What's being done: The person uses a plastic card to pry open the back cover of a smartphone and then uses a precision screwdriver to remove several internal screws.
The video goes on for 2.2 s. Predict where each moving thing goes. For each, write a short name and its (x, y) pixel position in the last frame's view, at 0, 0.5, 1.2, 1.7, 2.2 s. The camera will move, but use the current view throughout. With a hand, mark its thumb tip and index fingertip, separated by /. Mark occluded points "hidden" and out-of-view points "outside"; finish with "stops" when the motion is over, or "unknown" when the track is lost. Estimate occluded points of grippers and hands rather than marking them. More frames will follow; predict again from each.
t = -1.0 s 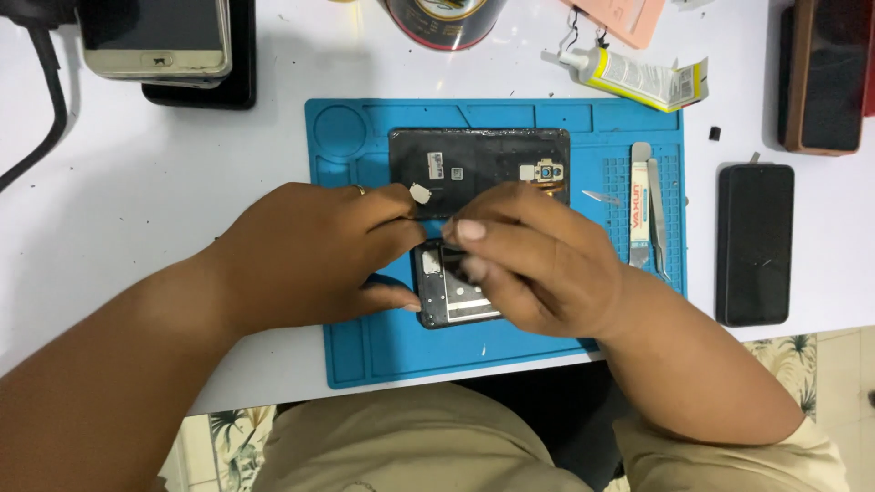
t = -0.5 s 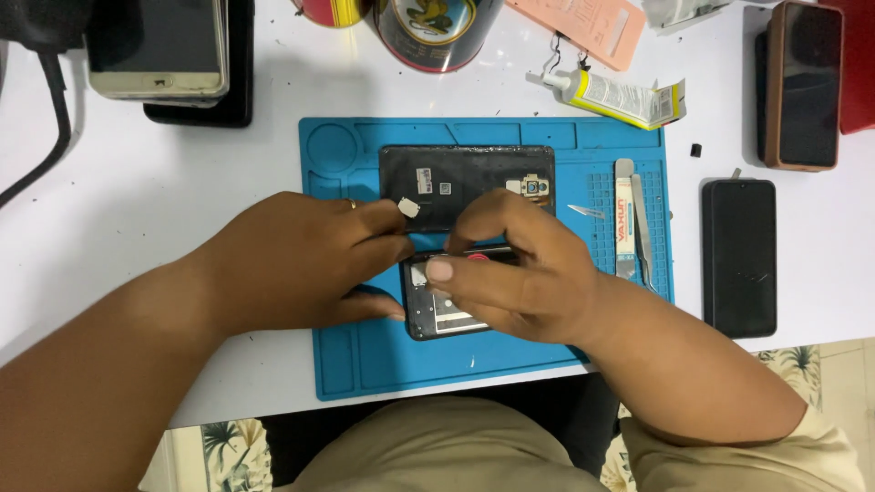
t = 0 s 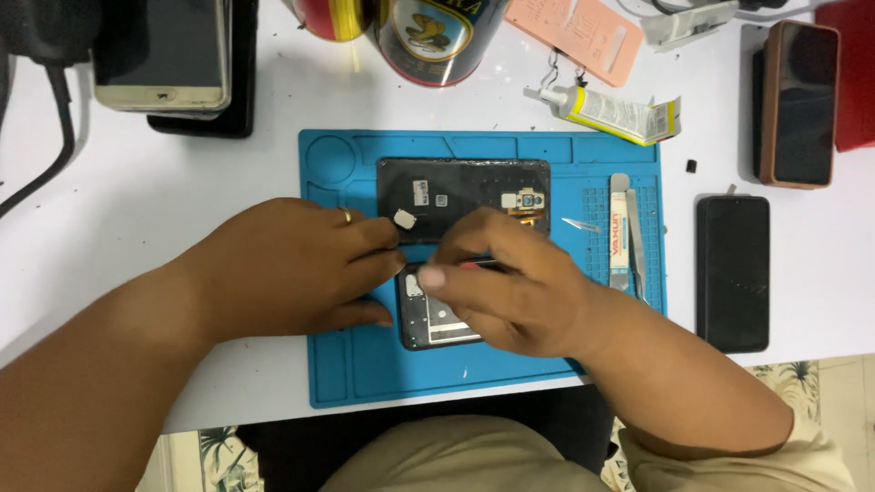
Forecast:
gray precision screwdriver with red cap: (457, 267) (454, 272) (451, 281) (478, 249) (537, 202)
left hand: (383, 319)/(388, 264) (392, 307)/(380, 260) (404, 242)/(410, 245) (398, 257)/(392, 257) (385, 254)/(397, 270)
right hand: (451, 285)/(427, 275) (465, 303)/(417, 291) (470, 282)/(451, 247) (481, 260)/(503, 200) (523, 215)/(615, 129)

